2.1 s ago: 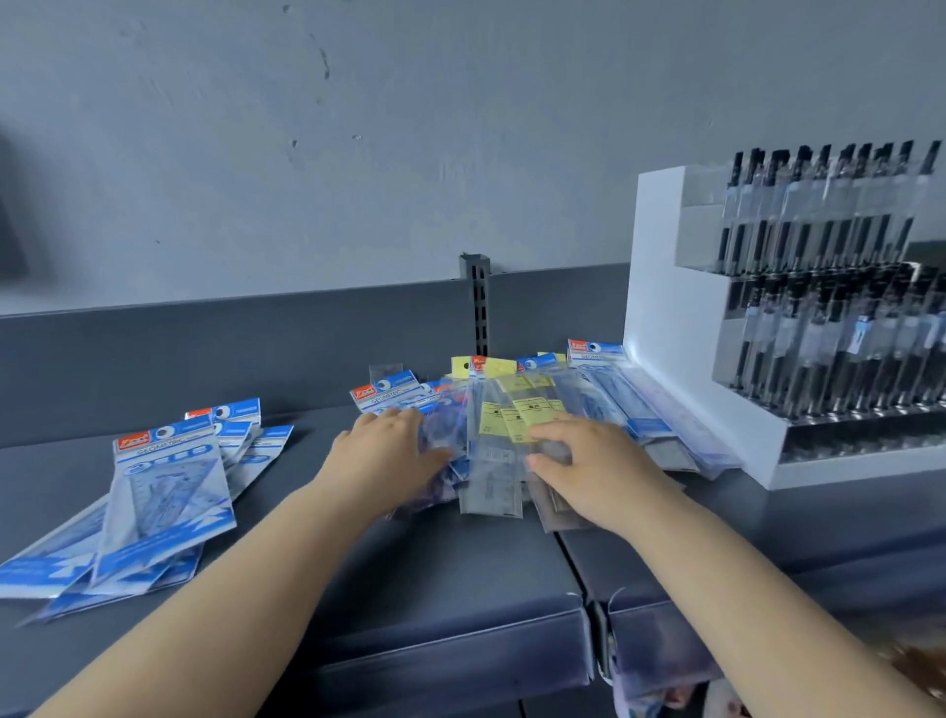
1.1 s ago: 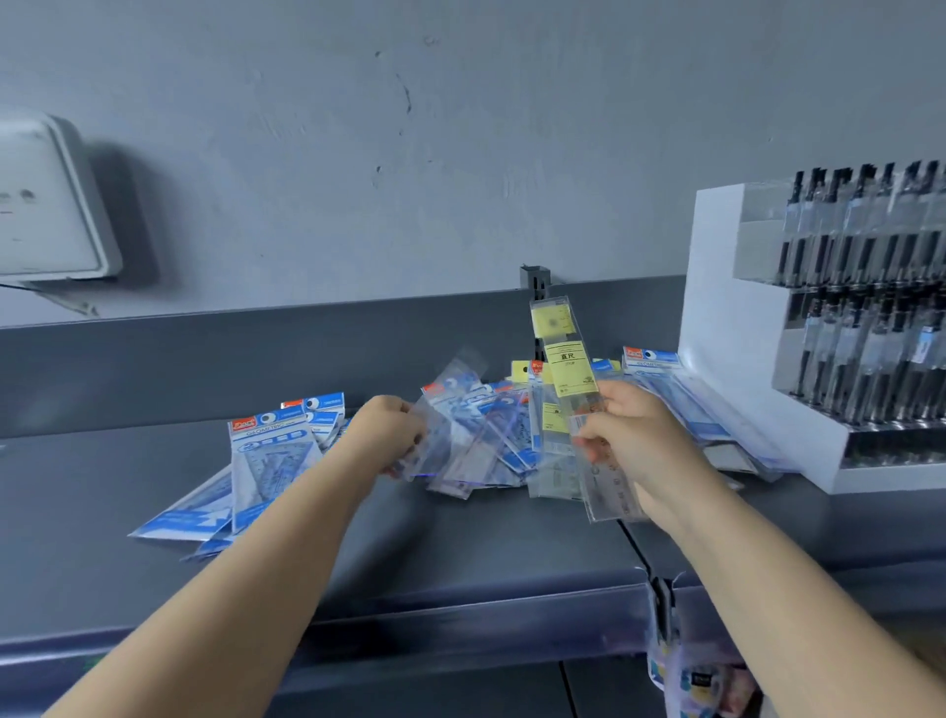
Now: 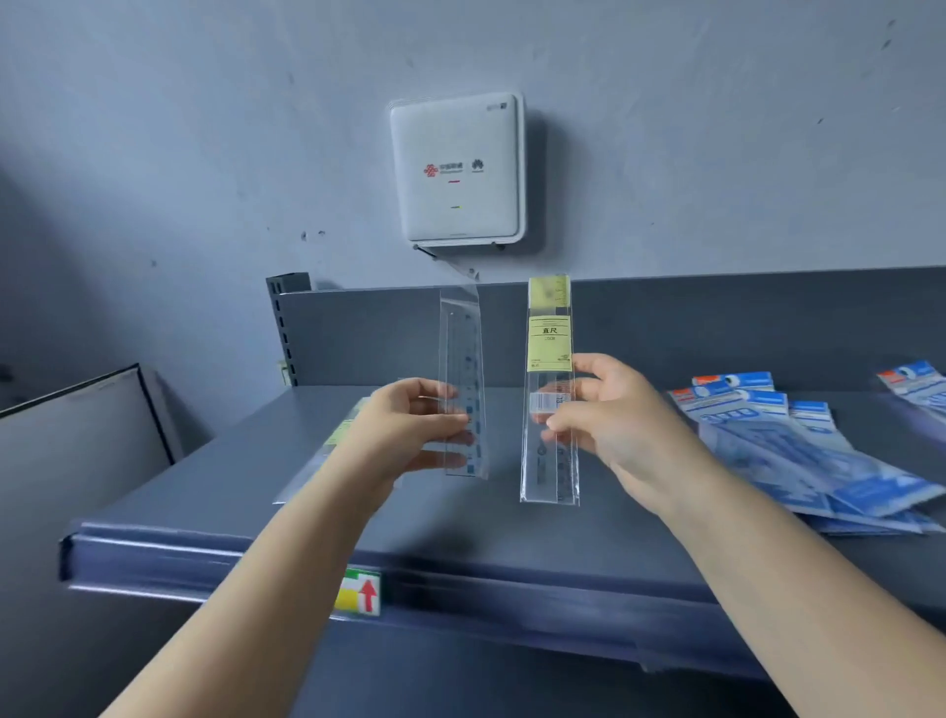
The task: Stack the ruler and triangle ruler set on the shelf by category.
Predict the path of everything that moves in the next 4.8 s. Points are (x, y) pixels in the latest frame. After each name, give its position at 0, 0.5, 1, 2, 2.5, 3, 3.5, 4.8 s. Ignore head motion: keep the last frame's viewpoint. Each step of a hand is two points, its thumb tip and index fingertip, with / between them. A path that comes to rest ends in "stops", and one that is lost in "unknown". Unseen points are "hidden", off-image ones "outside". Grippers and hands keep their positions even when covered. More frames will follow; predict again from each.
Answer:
clear ruler with yellow label: (550, 389) (415, 383) (364, 459) hidden hidden hidden hidden hidden
short clear patterned ruler: (463, 378) (337, 382) hidden hidden hidden hidden hidden hidden
clear ruler with yellow label: hidden hidden hidden hidden outside outside outside (470, 387)
purple-tinted ruler in clear sleeve: hidden hidden hidden hidden hidden outside outside (367, 373)
left hand: (466, 421)/(461, 402) (338, 417)/(336, 389) (329, 413)/(330, 391) (921, 426)/(882, 386) outside outside outside (378, 412)/(370, 368)
right hand: (547, 428)/(542, 363) (396, 420)/(403, 360) (389, 394)/(401, 357) outside outside outside outside (467, 418)/(473, 370)

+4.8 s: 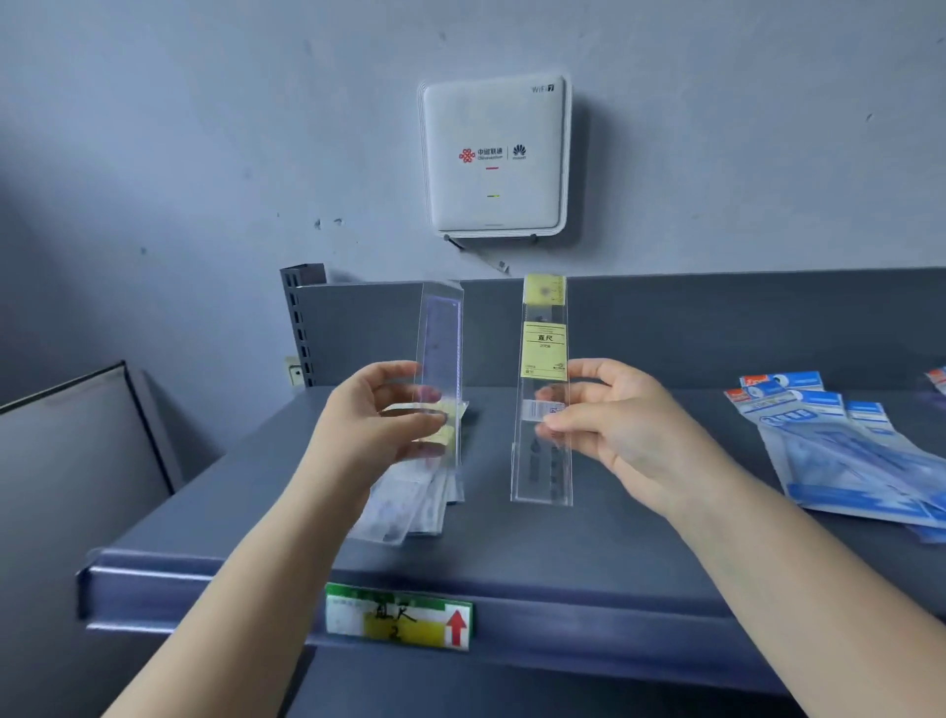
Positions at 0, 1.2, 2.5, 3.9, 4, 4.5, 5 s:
clear ruler with yellow label: (542, 391) (450, 462) (450, 462) (450, 462) hidden hidden hidden
purple-tinted ruler in clear sleeve: (438, 378) (428, 468) hidden hidden hidden hidden hidden
clear ruler with yellow label and tab: hidden hidden outside (718, 359) (639, 363) (426, 382) (440, 453)
purple-tinted ruler in clear sleeve: hidden hidden outside (774, 382) (708, 383) (495, 377) (464, 476)
left hand: (441, 419)/(428, 370) (733, 408)/(707, 377) outside (716, 430)/(714, 386) (640, 428)/(631, 383) (419, 430)/(403, 386) (441, 415)/(435, 390)
right hand: (543, 425)/(544, 372) (808, 407)/(793, 381) outside (806, 445)/(814, 399) (726, 445)/(738, 395) (476, 426)/(499, 363) (523, 409)/(524, 373)

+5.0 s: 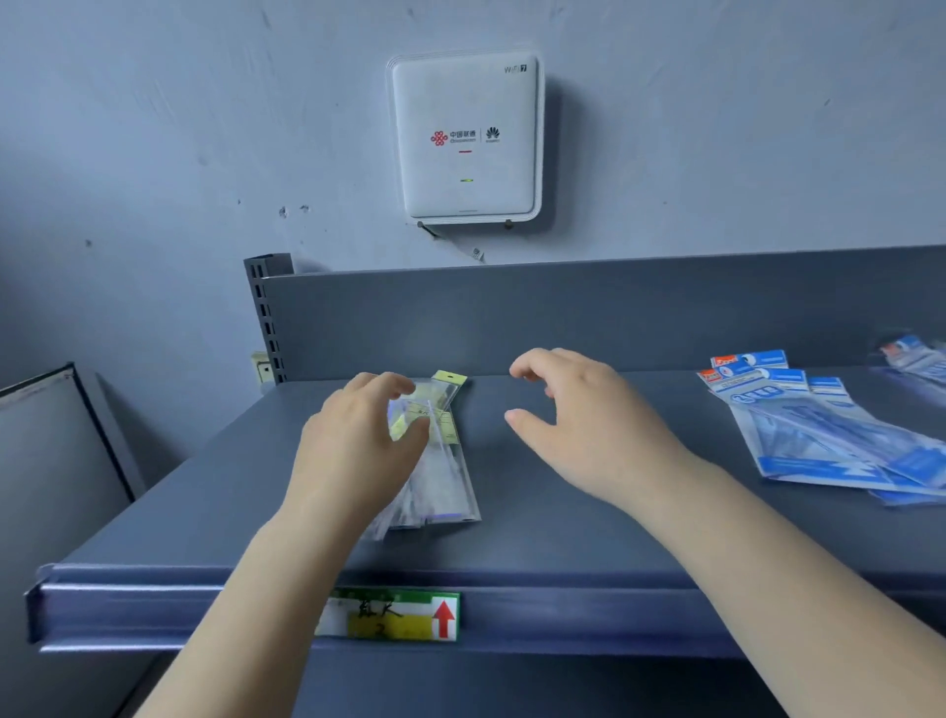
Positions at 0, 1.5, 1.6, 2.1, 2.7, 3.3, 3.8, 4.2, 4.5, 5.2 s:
long clear ruler with yellow label: outside outside outside outside outside (940, 356) (524, 381) (395, 378) (400, 443) (400, 443)
purple-tinted ruler in clear sleeve: hidden hidden hidden hidden outside outside (646, 350) (464, 362) (424, 392) (509, 448)
left hand: (421, 406)/(413, 380) outside outside outside outside (906, 328)/(926, 313) (512, 354)/(517, 340) (385, 351)/(386, 338) (345, 335)/(328, 306) (807, 394)/(773, 359)
right hand: (505, 395)/(504, 359) outside outside outside outside outside (631, 429)/(631, 399) (460, 423)/(463, 386) (423, 392)/(469, 338) (914, 403)/(889, 377)

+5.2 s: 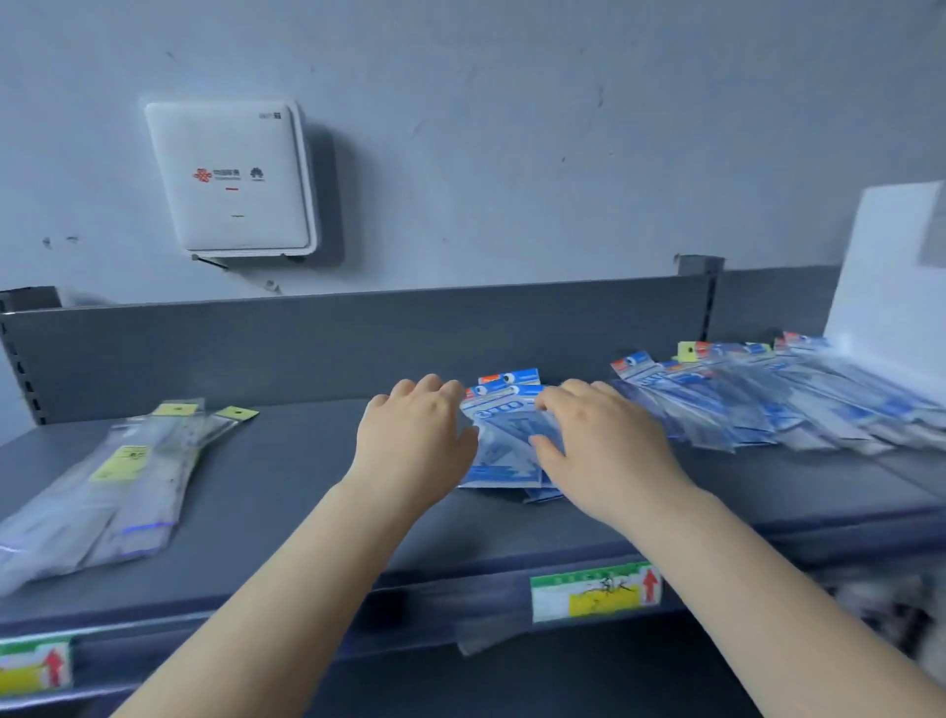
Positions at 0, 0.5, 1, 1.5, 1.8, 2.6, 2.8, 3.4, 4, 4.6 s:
short clear patterned ruler: hidden hidden hidden (703, 384) (725, 330) (225, 403) (87, 421) (64, 493) hidden hidden
short clear patterned ruler: hidden hidden hidden (782, 370) (795, 353) (358, 396) (278, 405) (180, 492) (180, 492) hidden
left hand: (474, 409)/(463, 379) (750, 423)/(724, 396) (758, 429)/(738, 424) (673, 403)/(698, 399) (729, 360)/(729, 346) (232, 465)/(225, 432) (96, 483)/(79, 454) (5, 460)/outside (451, 432)/(440, 390) (772, 421)/(746, 389)
right hand: (531, 413)/(530, 392) (805, 420)/(789, 397) (804, 429)/(778, 408) (863, 396)/(842, 372) (849, 386)/(855, 343) (335, 460)/(347, 399) (212, 478)/(244, 404) (110, 436)/(195, 358) (515, 430)/(515, 404) (832, 415)/(812, 380)

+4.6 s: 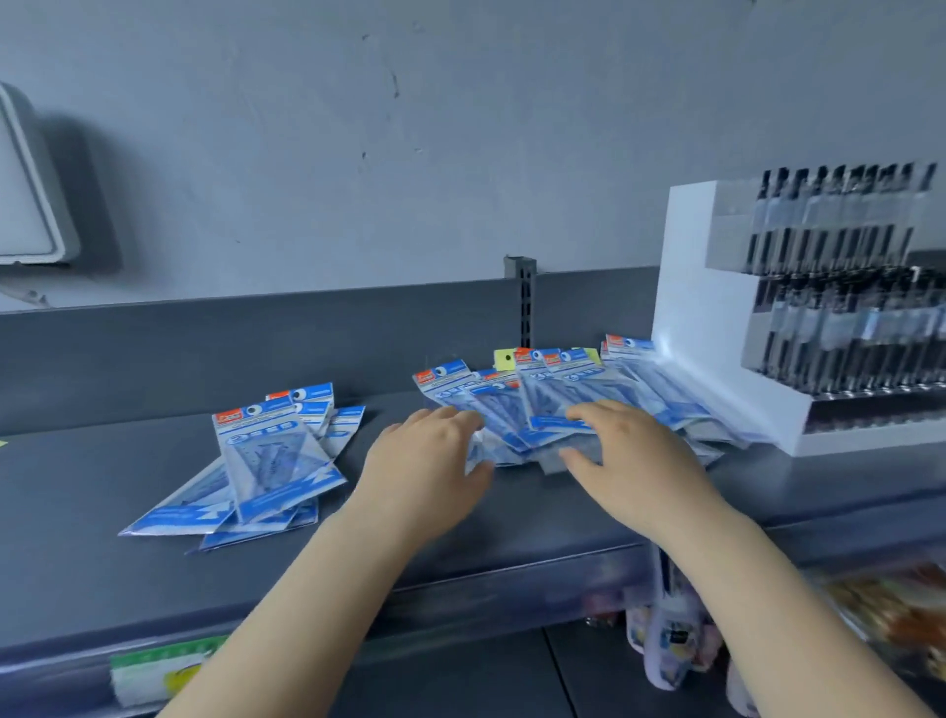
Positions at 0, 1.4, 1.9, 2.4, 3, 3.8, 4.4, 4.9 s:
blue triangle ruler set pack: (510, 412) (460, 409) (335, 368) (195, 387) (224, 457) hidden hidden hidden
blue triangle ruler set pack: (553, 392) (550, 417) (502, 379) (324, 355) (268, 478) hidden hidden hidden
blue triangle ruler set pack: hidden hidden hidden hidden hidden (554, 411) (521, 435) (489, 425)
clear ruler with yellow tab and barcode: hidden hidden hidden hidden hidden hidden (610, 403) (548, 369)
left hand: (494, 443)/(488, 405) (442, 423)/(426, 405) (314, 436)/(306, 424) (194, 451)/(176, 444) (195, 462)/(200, 454) (603, 432)/(599, 401) (533, 420)/(493, 423) (484, 433)/(437, 389)
right hand: (559, 434)/(558, 394) (574, 449)/(589, 403) (541, 381)/(538, 370) (319, 380)/(329, 375) (312, 432)/(321, 404) (620, 437)/(622, 413) (675, 415)/(658, 405) (596, 408)/(596, 393)

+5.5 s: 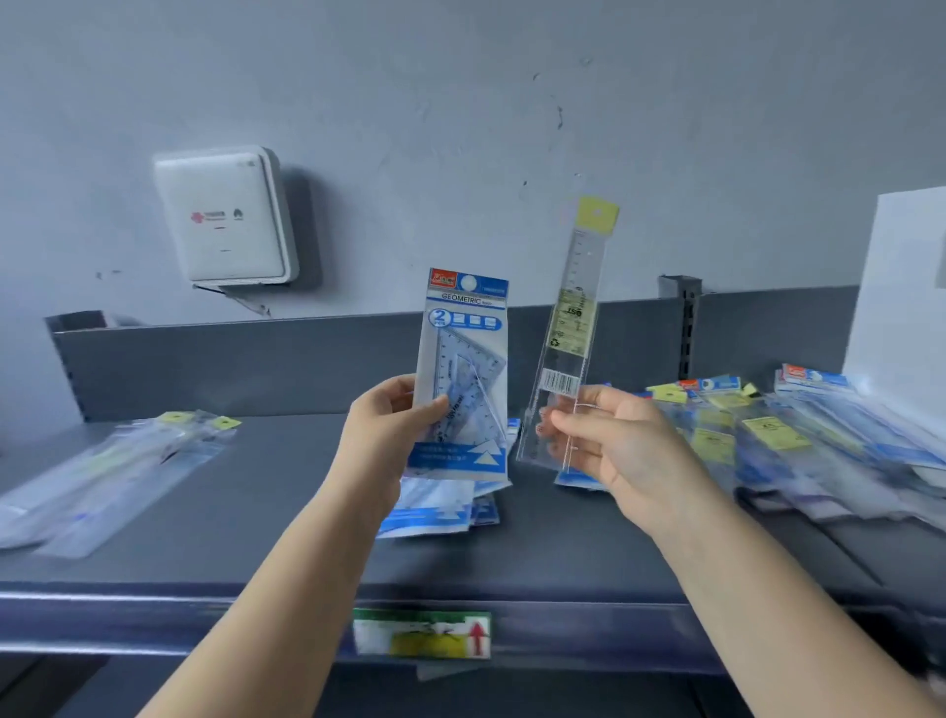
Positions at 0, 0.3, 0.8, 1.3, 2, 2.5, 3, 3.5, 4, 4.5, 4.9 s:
blue triangle ruler set pack: (461, 375) (283, 388) (44, 394) (115, 398) (428, 468) hidden hidden hidden hidden hidden hidden
clear ruler with yellow tab and barcode: (568, 335) (388, 363) (193, 380) (168, 474) stops
blue triangle ruler set pack: hidden hidden hidden hidden hidden (620, 449) (607, 420) (513, 384) (389, 472) stops
clear ruler with yellow label: hidden hidden hidden hidden (685, 466) (715, 465) (723, 419) (631, 372) (367, 388) (126, 393) (111, 478)
left hand: (450, 398)/(450, 384) (270, 409)/(268, 394) (29, 415)/(24, 402) (99, 410)/(101, 399) (481, 430)/(478, 398) (620, 467)/(576, 449) (600, 451)/(578, 423) (493, 405)/(498, 386) (287, 421)/(288, 399) (46, 426)/(56, 403) (94, 424)/(104, 404)
right hand: (545, 419)/(545, 398) (348, 433)/(358, 399) (126, 452)/(120, 426) (115, 428)/(156, 398) (549, 446)/(554, 418) (679, 494)/(702, 451) (740, 473)/(744, 428) (640, 425)/(633, 389) (359, 436)/(372, 393) (85, 425)/(166, 380) (174, 422)/(198, 397)

